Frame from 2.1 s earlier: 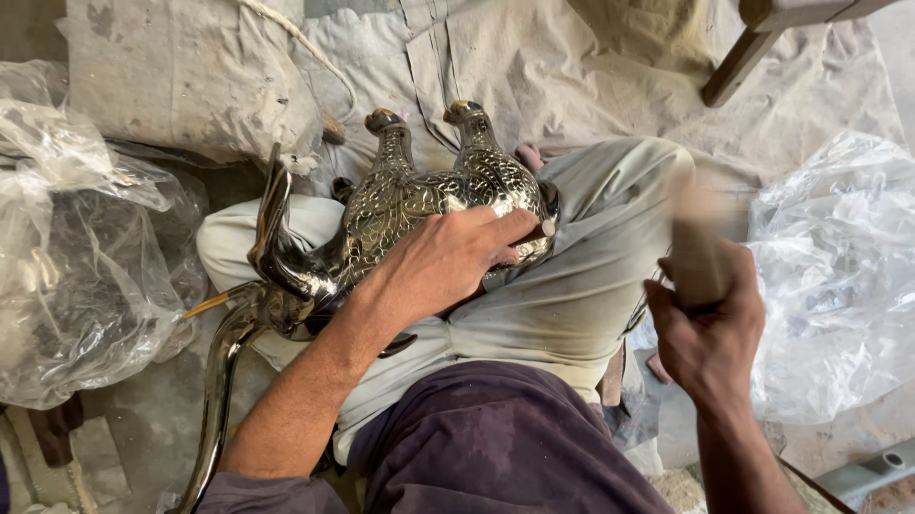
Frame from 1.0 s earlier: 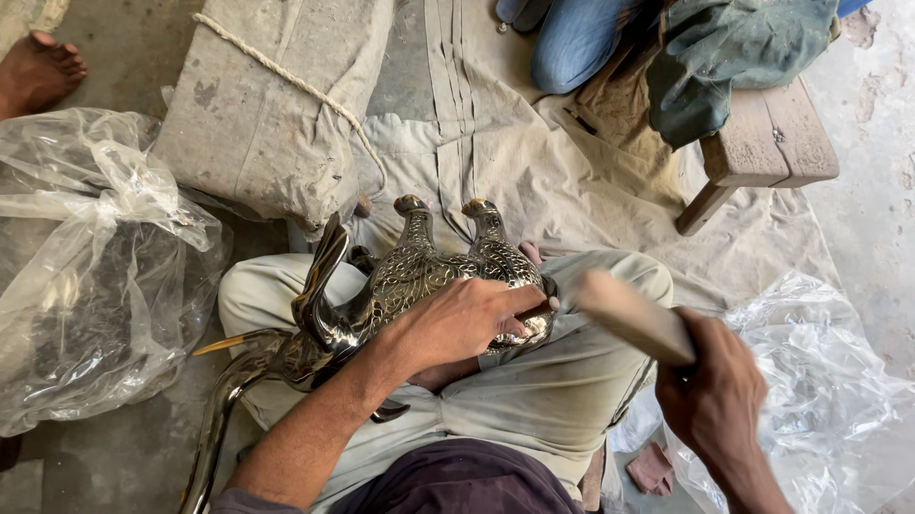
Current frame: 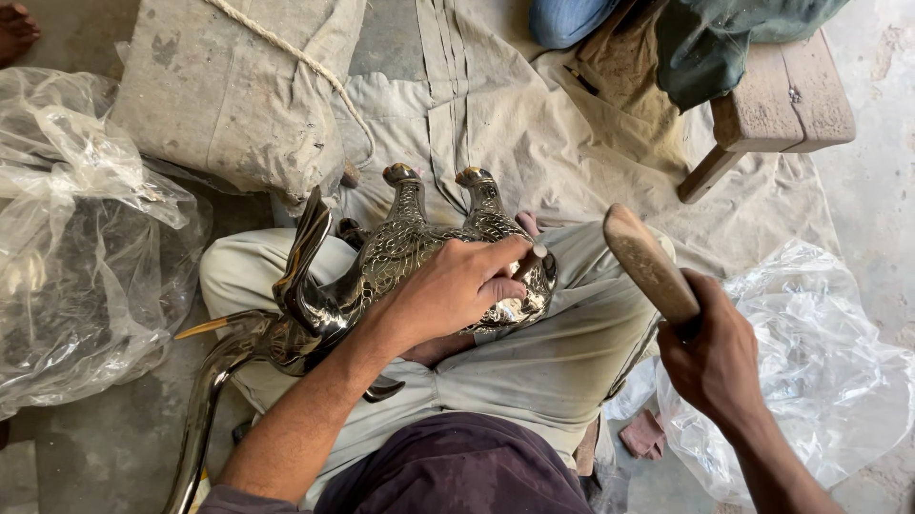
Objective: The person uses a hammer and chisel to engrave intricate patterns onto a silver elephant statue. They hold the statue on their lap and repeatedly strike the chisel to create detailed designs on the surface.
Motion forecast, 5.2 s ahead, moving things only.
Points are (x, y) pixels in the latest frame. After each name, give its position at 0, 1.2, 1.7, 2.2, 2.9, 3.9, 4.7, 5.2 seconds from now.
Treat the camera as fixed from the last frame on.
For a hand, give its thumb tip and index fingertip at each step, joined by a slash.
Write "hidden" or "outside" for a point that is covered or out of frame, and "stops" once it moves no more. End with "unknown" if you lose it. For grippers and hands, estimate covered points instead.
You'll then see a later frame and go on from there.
wooden mallet stick: (662, 278) (715, 237) (671, 268) (663, 286) (671, 273) (682, 253) (659, 315) (676, 312)
small metal chisel: (529, 260) (542, 262) (544, 264) (543, 267) (536, 266) (467, 275) (548, 284) (544, 289)
left hand: (529, 291)/(529, 253) (535, 294)/(538, 255) (536, 292)/(541, 254) (534, 293)/(538, 255) (530, 295)/(531, 266) (490, 289)/(476, 285) (521, 271)/(561, 270) (517, 293)/(546, 272)
right hand: (671, 324)/(682, 279) (664, 298)/(689, 255) (675, 306)/(670, 255) (684, 293)/(677, 261) (689, 292)/(682, 254) (654, 250)/(626, 228) (659, 342)/(670, 302) (647, 342)/(672, 309)

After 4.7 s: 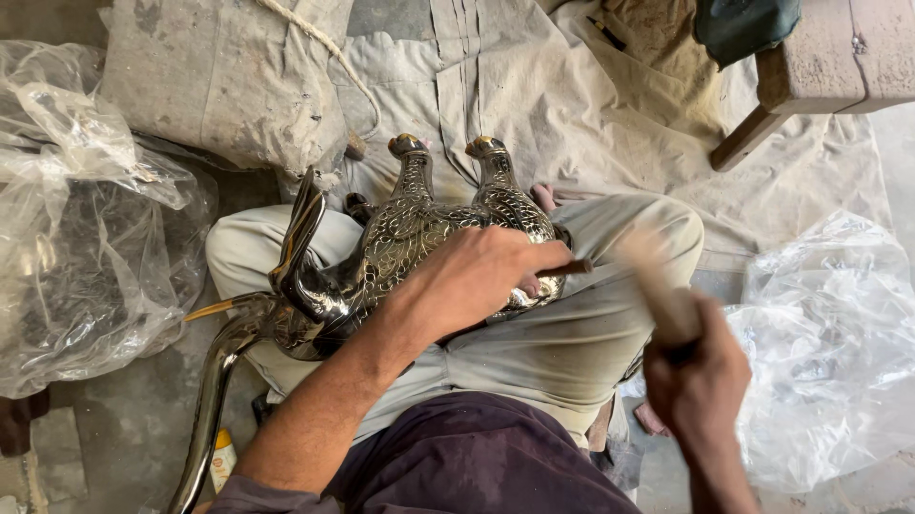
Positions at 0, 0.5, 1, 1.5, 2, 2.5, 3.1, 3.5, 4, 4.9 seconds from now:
wooden mallet stick: (669, 307) (687, 304) (688, 281) (657, 209) (662, 214) (620, 235) (536, 274) (575, 239) (598, 223) (668, 261)
small metal chisel: (560, 268) (555, 274) (534, 254) (504, 246) (490, 255) (432, 295) hidden hidden hidden (516, 253)
left hand: (532, 254)/(575, 254) (527, 276)/(558, 256) (511, 262)/(537, 241) (519, 268)/(507, 247) (512, 273)/(496, 267) (462, 290)/(451, 288) (487, 301)/(484, 306) (489, 297)/(486, 288) (483, 292)/(476, 282) (505, 265)/(528, 235)
right hand: (666, 334)/(683, 294) (654, 333)/(684, 301) (698, 276)/(687, 253) (675, 220)/(666, 182) (663, 200)/(650, 181) (651, 230)/(625, 180) (539, 244)/(508, 223) (524, 226)/(500, 214) (554, 216)/(533, 196) (636, 313)/(669, 309)

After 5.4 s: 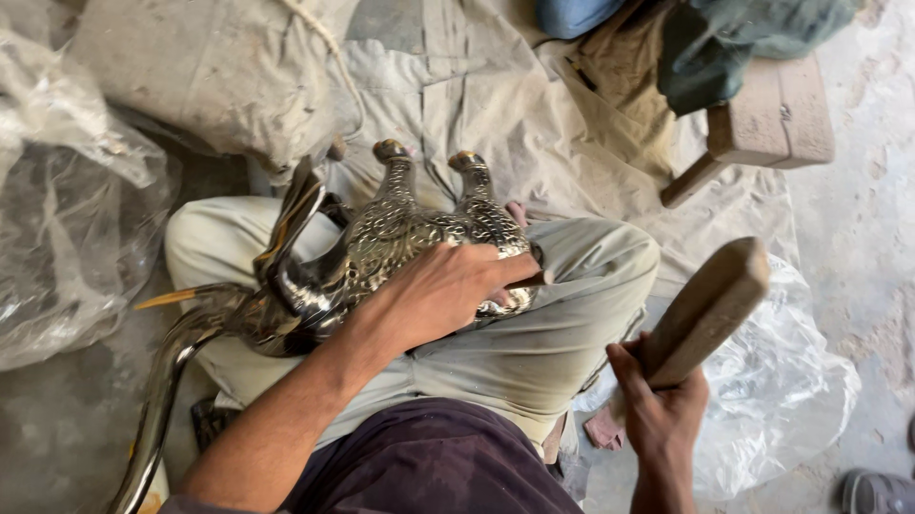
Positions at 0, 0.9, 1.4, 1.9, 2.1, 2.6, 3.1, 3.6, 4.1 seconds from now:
wooden mallet stick: (693, 326) (619, 313) (664, 336) (676, 339) (681, 349) (645, 324) (693, 246) (596, 248) (591, 257)
small metal chisel: (526, 281) (493, 282) (496, 313) (500, 312) (531, 302) (477, 267) stops
left hand: (490, 283)/(532, 270) (512, 295)/(502, 270) (535, 318)/(520, 300) (534, 322)/(524, 304) (543, 320)/(534, 301) (501, 287)/(487, 280) (504, 297)/(487, 293) (502, 295)/(493, 285) (500, 296)/(489, 285)
right hand: (613, 347)/(633, 341) (656, 355)/(684, 327) (687, 325)/(691, 308) (685, 333)/(694, 303) (693, 356)/(704, 319) (601, 368)/(631, 359) (696, 300)/(750, 221) (640, 248)/(615, 207) (635, 259)/(620, 208)

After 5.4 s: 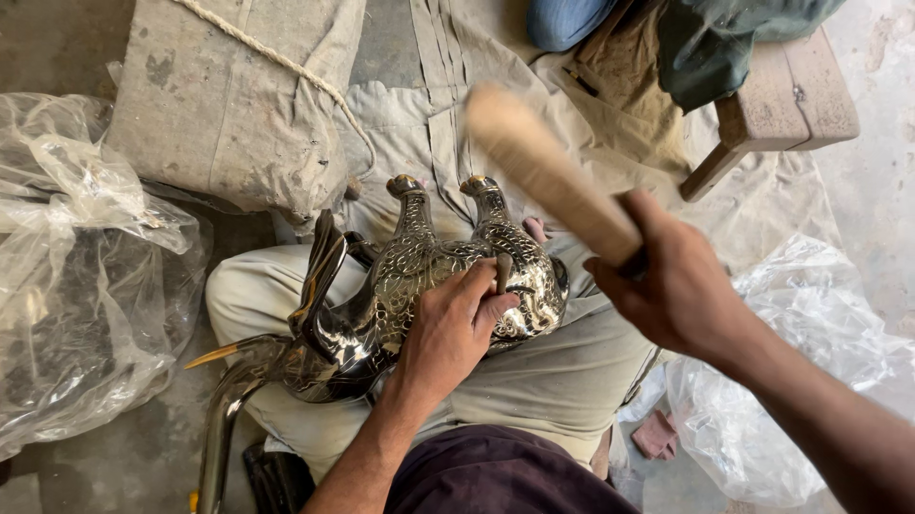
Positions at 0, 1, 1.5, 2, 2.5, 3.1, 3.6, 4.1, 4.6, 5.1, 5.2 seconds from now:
wooden mallet stick: (579, 203) (581, 212) (582, 237) (599, 245) (582, 243) (590, 239) (556, 232) (541, 183) (525, 205) (544, 221) (514, 177)
small metal chisel: (502, 274) (502, 277) (501, 280) (502, 287) (498, 285) (494, 285) (488, 279) (480, 270) (475, 270) (475, 276) (471, 268)
left hand: (516, 303)/(502, 274) (515, 301)/(500, 278) (517, 302)/(503, 280) (517, 300)/(500, 287) (517, 299)/(499, 286) (511, 298)/(494, 288) (509, 296)/(490, 286) (502, 291)/(485, 285) stops
right hand: (595, 271)/(605, 228) (613, 251)/(615, 219) (629, 247)/(614, 224) (623, 237)/(622, 228) (613, 234)/(605, 226) (601, 230)/(605, 216) (615, 240)/(599, 220) (575, 241)/(577, 204) (579, 231)/(563, 197) (582, 213)/(561, 193) (560, 233)/(561, 194)

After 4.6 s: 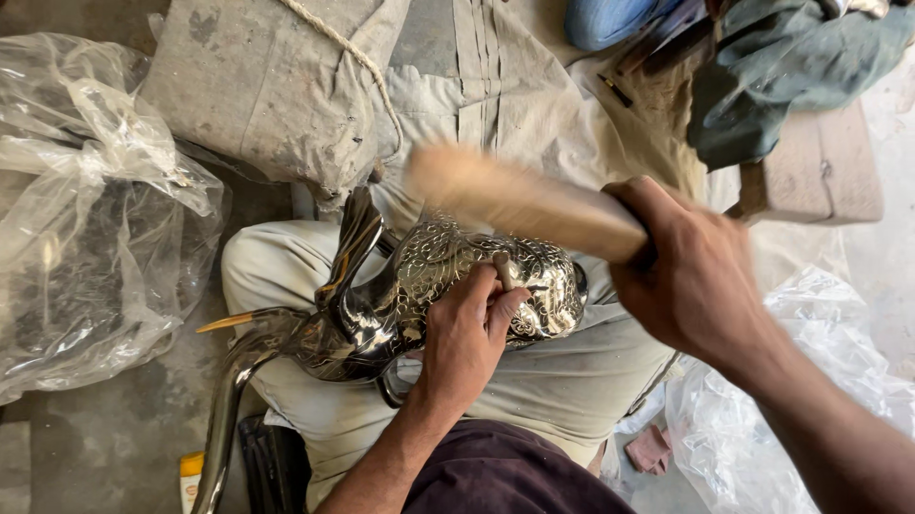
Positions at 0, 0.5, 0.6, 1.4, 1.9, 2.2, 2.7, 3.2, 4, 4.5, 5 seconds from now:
wooden mallet stick: (572, 214) (590, 234) (569, 184) (559, 203) (612, 223) (653, 218) (635, 204) (575, 206) (533, 202) (547, 205) (532, 220)
small metal chisel: (506, 271) (504, 277) (502, 270) (490, 269) (494, 276) (491, 273) (478, 267) (483, 265) (476, 265) stops
left hand: (526, 293)/(507, 286) (524, 291)/(507, 289) (525, 293)/(506, 290) (514, 283)/(501, 285) (516, 282)/(500, 283) (517, 282)/(503, 284) (510, 271)/(493, 277) (511, 271)/(494, 280) (500, 260)/(488, 273) (504, 265)/(491, 275) (497, 257)/(482, 262)
right hand: (623, 248)/(613, 212) (631, 232)/(614, 208) (606, 248)/(614, 209) (615, 210)/(609, 176) (628, 218)/(612, 196) (666, 213)/(657, 190) (676, 222)/(640, 150) (603, 195)/(555, 144) (573, 189)/(511, 141) (595, 192)/(532, 155) (566, 209)/(509, 173)

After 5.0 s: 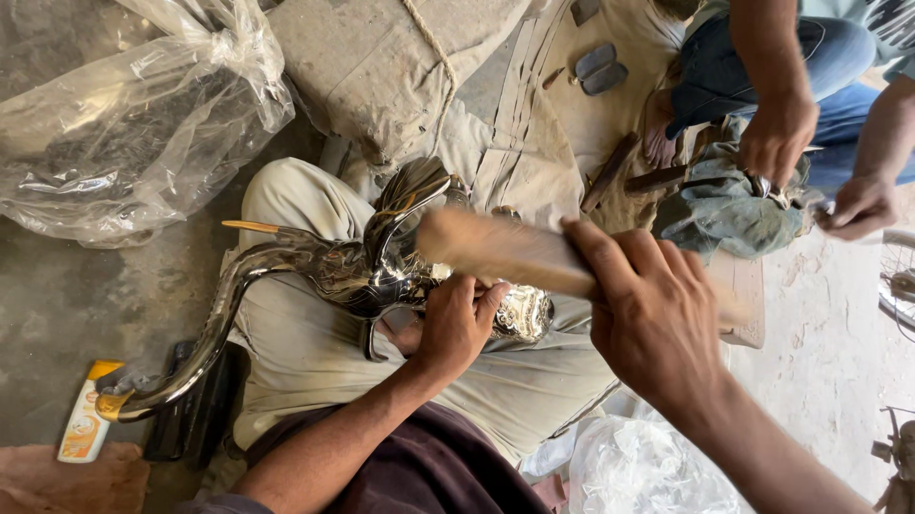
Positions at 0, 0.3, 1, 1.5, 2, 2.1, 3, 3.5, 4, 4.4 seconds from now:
wooden mallet stick: (572, 266) (567, 267) (653, 277) (569, 249) (570, 262) (585, 261) (638, 262) (575, 255) (577, 264) (680, 287)
small metal chisel: (483, 284) (482, 288) (480, 298) (481, 283) (481, 300) (482, 291) (484, 292) (485, 293) (486, 305) hidden
left hand: (506, 285)/(490, 283) (501, 287)/(489, 285) (506, 286)/(494, 287) (505, 292)/(491, 287) (505, 292)/(493, 286) (506, 294)/(494, 289) (508, 299)/(498, 290) (507, 303)/(496, 303) (514, 308)/(505, 302) (506, 315)/(498, 322)
right hand: (599, 273)/(580, 223) (600, 280)/(583, 221) (610, 257)/(582, 234) (593, 267)/(592, 211) (593, 263)/(576, 226) (600, 261)/(592, 221) (608, 252)/(589, 233) (610, 246)/(600, 228) (613, 267)/(613, 233) (607, 277)/(606, 263)

